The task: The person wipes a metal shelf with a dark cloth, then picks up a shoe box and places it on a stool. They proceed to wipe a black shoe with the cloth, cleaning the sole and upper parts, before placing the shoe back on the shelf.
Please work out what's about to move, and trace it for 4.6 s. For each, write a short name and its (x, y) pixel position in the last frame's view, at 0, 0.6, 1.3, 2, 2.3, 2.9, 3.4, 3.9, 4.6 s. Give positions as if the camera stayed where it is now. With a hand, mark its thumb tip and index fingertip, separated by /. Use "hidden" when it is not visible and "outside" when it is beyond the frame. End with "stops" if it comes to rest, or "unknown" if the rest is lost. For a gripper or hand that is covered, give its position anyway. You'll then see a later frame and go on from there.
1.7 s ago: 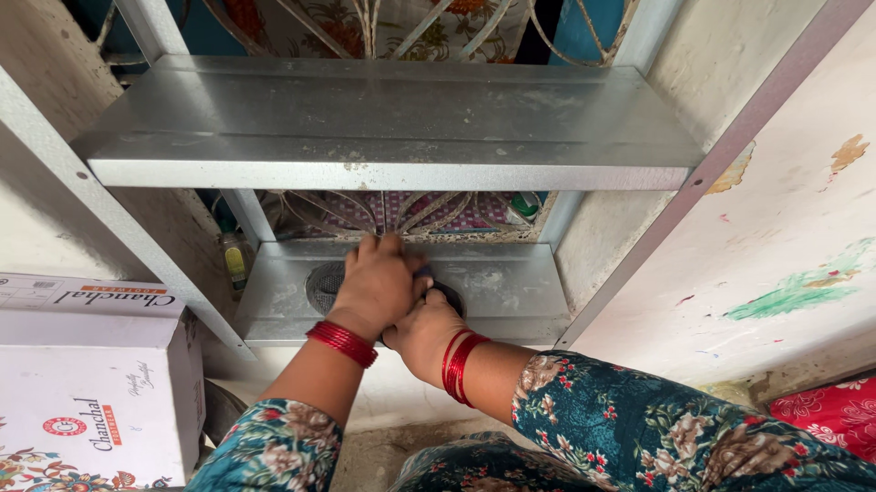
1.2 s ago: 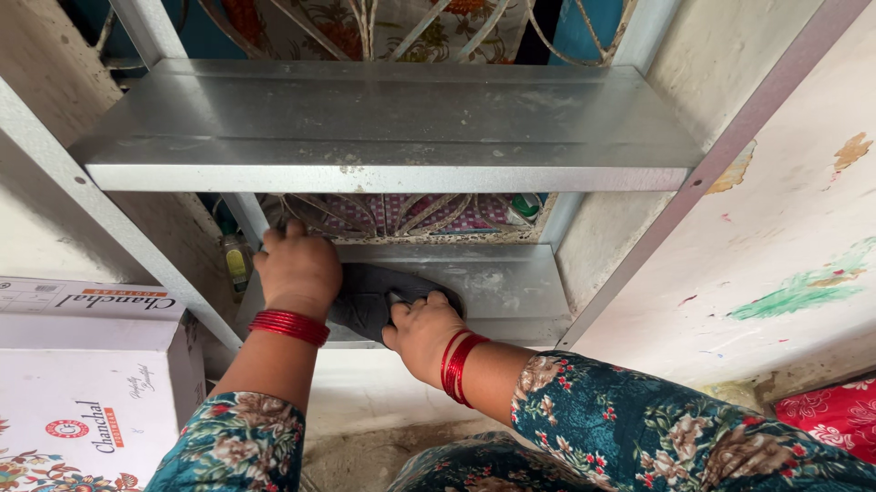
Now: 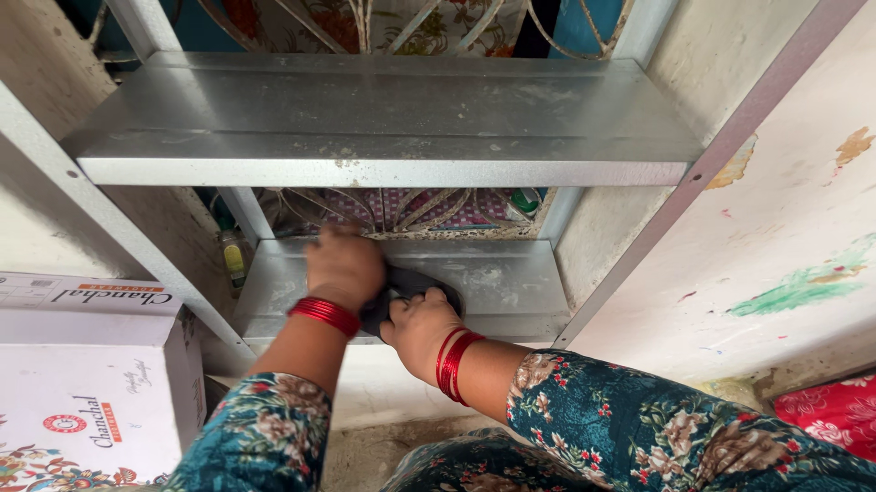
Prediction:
black shoe: (387, 297) (389, 294) (403, 268) (397, 268) (390, 272) (389, 271) (388, 271) (377, 280) (417, 313)
dark blue cloth: (375, 260) (398, 262) (327, 266) (330, 364) (371, 262) (354, 286) (363, 322) (349, 351) (343, 279)
left hand: (371, 261)/(367, 255) (403, 289)/(404, 269) (319, 252)/(323, 234) (353, 346)/(378, 334) (368, 250)/(376, 211) (354, 281)/(367, 256) (367, 308)/(378, 283) (357, 333)/(369, 309) (341, 270)/(349, 233)
right hand: (414, 345)/(401, 331) (413, 346)/(398, 330) (388, 281)/(411, 249) (396, 291)/(411, 247) (383, 292)/(394, 254) (379, 294)/(377, 258) (389, 294)/(386, 262) (389, 308)/(389, 287) (400, 271)/(398, 261)

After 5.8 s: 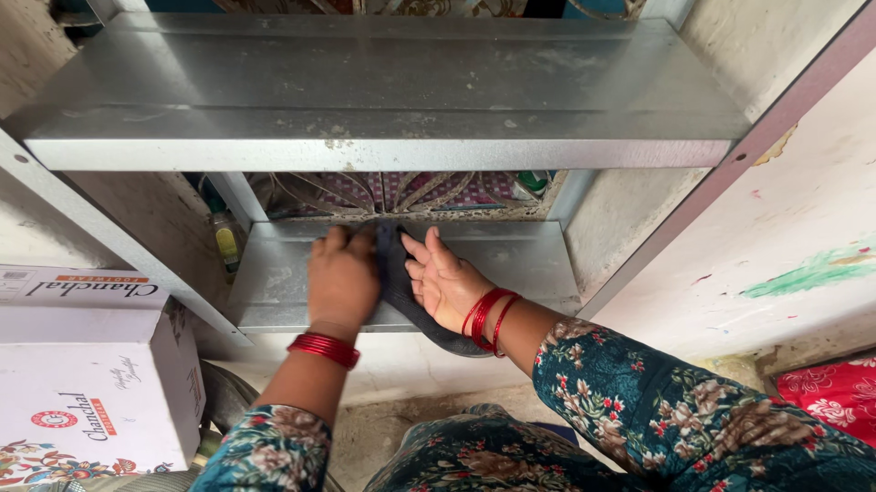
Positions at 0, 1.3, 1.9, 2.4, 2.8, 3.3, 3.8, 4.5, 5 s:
black shoe: (424, 297) (427, 302) (430, 306) (415, 293) (422, 300) (419, 294) (415, 295) (414, 292) (416, 268)
dark blue cloth: (379, 246) (405, 261) (419, 254) (346, 250) (413, 247) (356, 220) (359, 246) (347, 248) (335, 241)
left hand: (367, 254)/(374, 231) (403, 290)/(405, 268) (409, 283)/(414, 259) (340, 256)/(336, 234) (406, 277)/(413, 250) (348, 234)/(348, 206) (347, 260)/(352, 237) (343, 269)/(346, 247) (323, 256)/(325, 236)
right hand: (440, 228)/(406, 243) (437, 231)/(395, 244) (441, 229)/(395, 241) (443, 224)/(403, 238) (445, 224)/(402, 233) (447, 219)/(407, 235) (443, 221)/(403, 236) (413, 244)/(392, 234) (428, 286)/(394, 296)

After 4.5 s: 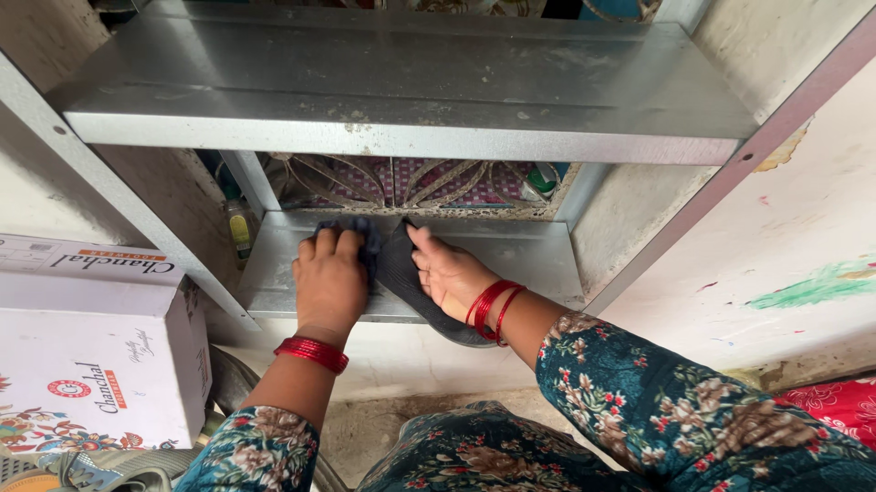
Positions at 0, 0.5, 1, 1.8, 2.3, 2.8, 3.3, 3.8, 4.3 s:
black shoe: (423, 286) (425, 261) (431, 247) (432, 234) (431, 232) (434, 235) (431, 239) (415, 248) (413, 259)
dark blue cloth: (359, 241) (348, 233) (375, 216) (382, 217) (435, 225) (446, 206) (411, 217) (395, 244) (418, 216)
left hand: (354, 262)/(358, 240) (335, 248)/(337, 229) (364, 225)/(366, 203) (369, 227)/(381, 207) (421, 246)/(435, 230) (440, 247)/(462, 233) (401, 240)/(419, 216) (387, 256)/(392, 229) (413, 262)/(438, 223)
right hand: (423, 238)/(403, 229) (437, 279)/(403, 288) (442, 255)/(471, 206) (434, 315)/(449, 233) (435, 316)/(438, 249) (435, 318)/(440, 253) (432, 317)/(436, 247) (421, 258)/(425, 242) (433, 271)/(438, 229)

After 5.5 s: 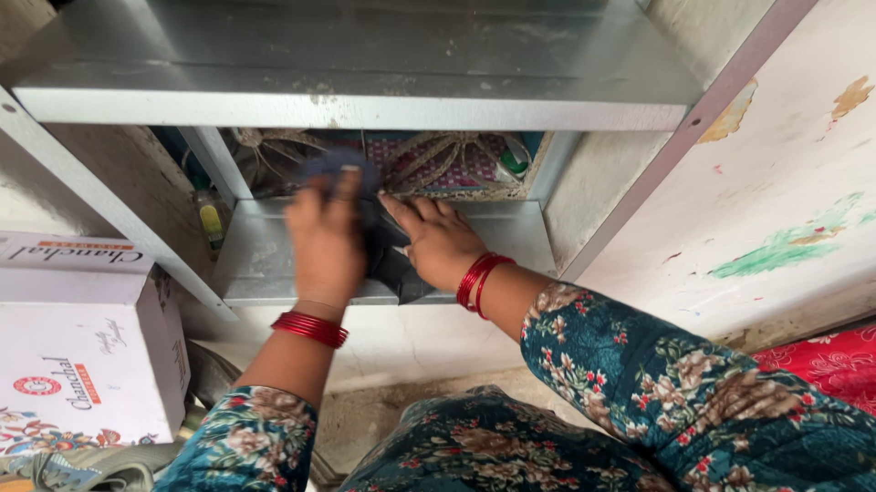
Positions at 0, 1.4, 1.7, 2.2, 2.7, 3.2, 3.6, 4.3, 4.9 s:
black shoe: (383, 246) (392, 246) (378, 241) (392, 238) (405, 251) (407, 263) (399, 253) (393, 251) (391, 249)
dark blue cloth: (342, 180) (394, 201) (316, 213) (380, 203) (327, 226) (389, 237) (328, 206) (329, 206) (340, 208)
left hand: (343, 224)/(351, 177) (383, 238)/(392, 191) (329, 250)/(314, 203) (367, 243)/(379, 192) (327, 255)/(318, 217) (380, 267)/(394, 239) (328, 229)/(334, 208) (322, 226)/(332, 200) (333, 235)/(341, 211)
right hand: (407, 250)/(390, 198) (416, 252)/(404, 207) (410, 250)/(391, 193) (415, 248)/(401, 198) (431, 247)/(424, 232) (411, 279)/(408, 265) (405, 271)/(389, 247) stops

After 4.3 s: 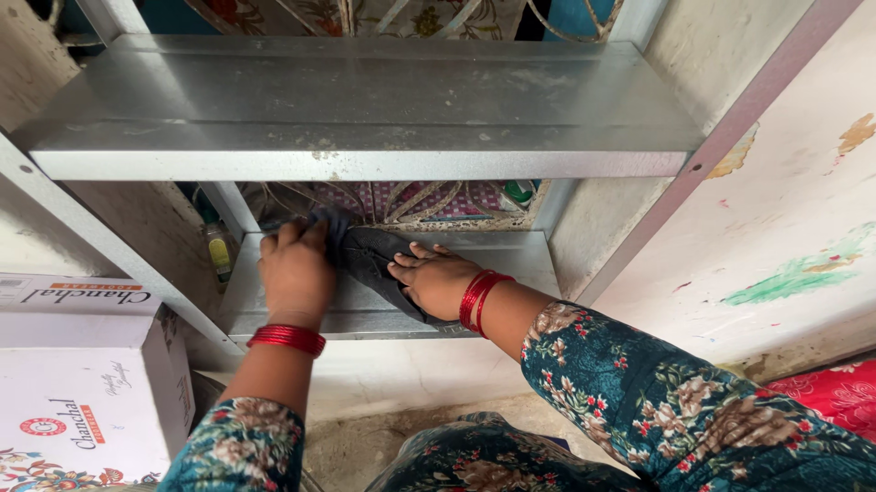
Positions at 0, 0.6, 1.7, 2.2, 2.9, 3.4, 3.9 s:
black shoe: (393, 273) (390, 272) (386, 279) (396, 281) (396, 284) (381, 277) (365, 287)
dark blue cloth: (328, 228) (340, 230) (344, 252) (397, 253) (398, 246) (308, 233) (310, 222)
left hand: (321, 249)/(332, 222) (332, 257)/(340, 233) (332, 275)/(342, 250) (378, 277)/(399, 250) (380, 264)/(397, 249) (299, 253)/(298, 220) (303, 236)/(297, 206)
right hand: (408, 292)/(392, 268) (402, 290)/(388, 265) (396, 285)/(398, 247) (407, 284)/(410, 269) (410, 286)/(408, 273) (390, 260)/(396, 252) (385, 265)/(394, 292)

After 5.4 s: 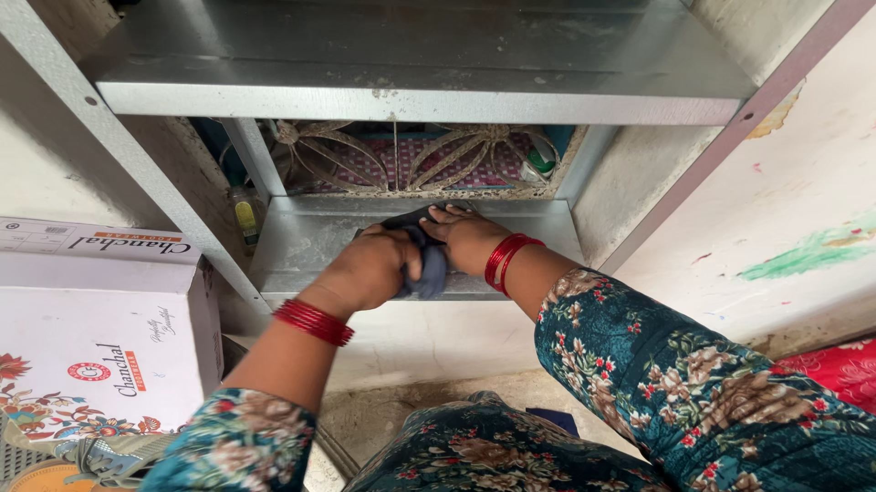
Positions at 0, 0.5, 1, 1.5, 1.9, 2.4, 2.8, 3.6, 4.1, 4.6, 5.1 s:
black shoe: (407, 242) (415, 240) (408, 223) (416, 217) (418, 224) (422, 221) (420, 223) (409, 224) (418, 225) (388, 248) (421, 229)
dark blue cloth: (424, 265) (414, 237) (338, 193) (436, 214) (355, 171) (398, 198) (388, 175) (381, 197) (355, 211) (320, 223) (388, 250)
left hand: (394, 275)/(413, 275) (382, 240)/(405, 239) (323, 218)/(336, 200) (436, 239)/(441, 227) (360, 193)/(358, 181) (403, 223)/(406, 220) (386, 201)/(394, 174) (371, 224)/(378, 200) (351, 231)/(350, 203) (313, 221)/(304, 208) (390, 287)/(391, 257)
right hand: (437, 252)/(423, 220) (437, 240)/(428, 210) (429, 240)/(436, 212) (448, 248)/(456, 208) (447, 249)/(452, 208) (448, 249)/(454, 208) (433, 255)/(441, 197) (430, 266)/(445, 208) (425, 248)/(445, 227) (392, 246)/(413, 233) (412, 272)/(413, 234)

